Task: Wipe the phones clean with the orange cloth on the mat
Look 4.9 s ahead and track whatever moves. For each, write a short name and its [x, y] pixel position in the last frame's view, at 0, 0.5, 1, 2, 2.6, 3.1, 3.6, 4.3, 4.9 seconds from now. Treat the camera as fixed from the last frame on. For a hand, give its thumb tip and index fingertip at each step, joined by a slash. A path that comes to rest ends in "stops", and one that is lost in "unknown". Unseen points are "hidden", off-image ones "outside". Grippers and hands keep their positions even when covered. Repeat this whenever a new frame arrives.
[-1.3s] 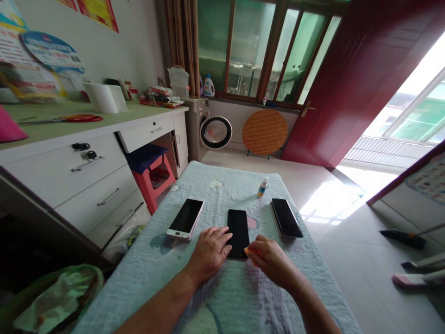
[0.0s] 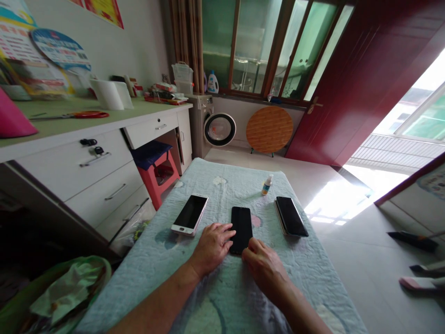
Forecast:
orange cloth: hidden [247, 257] hidden hidden hidden hidden [250, 246] [241, 208] [236, 245]
left hand: [231, 242]/[238, 233] [230, 242]/[238, 233] [231, 242]/[238, 233] [231, 243]/[237, 232] [231, 243]/[237, 232] [229, 244]/[238, 233] [232, 251]/[237, 233] [238, 253]/[236, 231] [236, 251]/[231, 222]
right hand: [247, 256]/[245, 263] [252, 255]/[247, 260] [232, 253]/[227, 255] [242, 254]/[239, 257] [247, 255]/[243, 257] [233, 252]/[228, 252] [250, 247]/[247, 250] [242, 206]/[240, 207] [238, 245]/[232, 249]

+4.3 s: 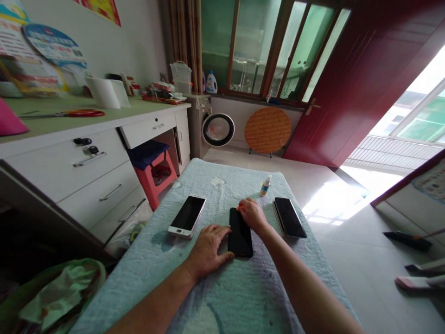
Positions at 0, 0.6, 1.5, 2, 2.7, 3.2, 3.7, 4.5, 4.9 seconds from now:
orange cloth: [240, 209] [235, 247] [234, 249] [235, 210] [248, 248] [243, 219] [249, 247] [259, 239] [260, 237]
left hand: [236, 255]/[235, 232] [234, 254]/[229, 224] [234, 254]/[227, 219] [236, 256]/[235, 230] [236, 256]/[235, 233] stops
right hand: [240, 207]/[239, 209] [236, 247]/[230, 251] [236, 247]/[230, 250] [237, 210]/[234, 212] [251, 249]/[246, 253] [243, 219]/[240, 221] [252, 247]/[246, 251] [251, 231]/[253, 235] [251, 225]/[253, 229]

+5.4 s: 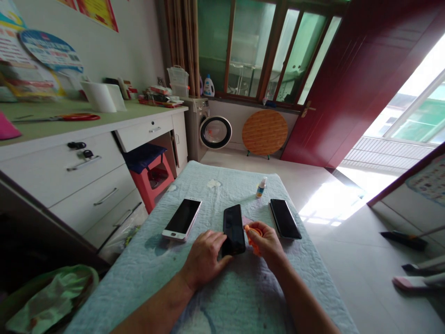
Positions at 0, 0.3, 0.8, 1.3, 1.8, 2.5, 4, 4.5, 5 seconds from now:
orange cloth: [253, 238] [253, 239] [253, 240] [253, 242] [248, 246] [244, 247] [250, 241] stops
left hand: [235, 257]/[230, 242] [232, 256]/[229, 244] [228, 256]/[228, 239] [224, 254]/[230, 242] [222, 255]/[232, 231] [223, 254]/[224, 223] [226, 261]/[228, 235] stops
right hand: [246, 227]/[247, 231] [247, 227]/[247, 230] [246, 228]/[247, 233] [247, 229]/[245, 231] [240, 235]/[239, 238] [235, 242]/[236, 243] [245, 236]/[243, 239] stops

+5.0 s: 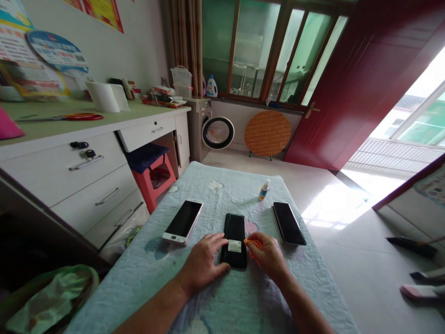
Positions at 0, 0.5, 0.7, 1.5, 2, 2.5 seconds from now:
orange cloth: [252, 245] [240, 244] [240, 237] [238, 237] [234, 257] [232, 240]
right hand: [248, 241]/[246, 245] [243, 245]/[239, 248] [243, 238]/[239, 242] [241, 241]/[236, 245] [237, 257]/[235, 265] [232, 250]/[228, 250]

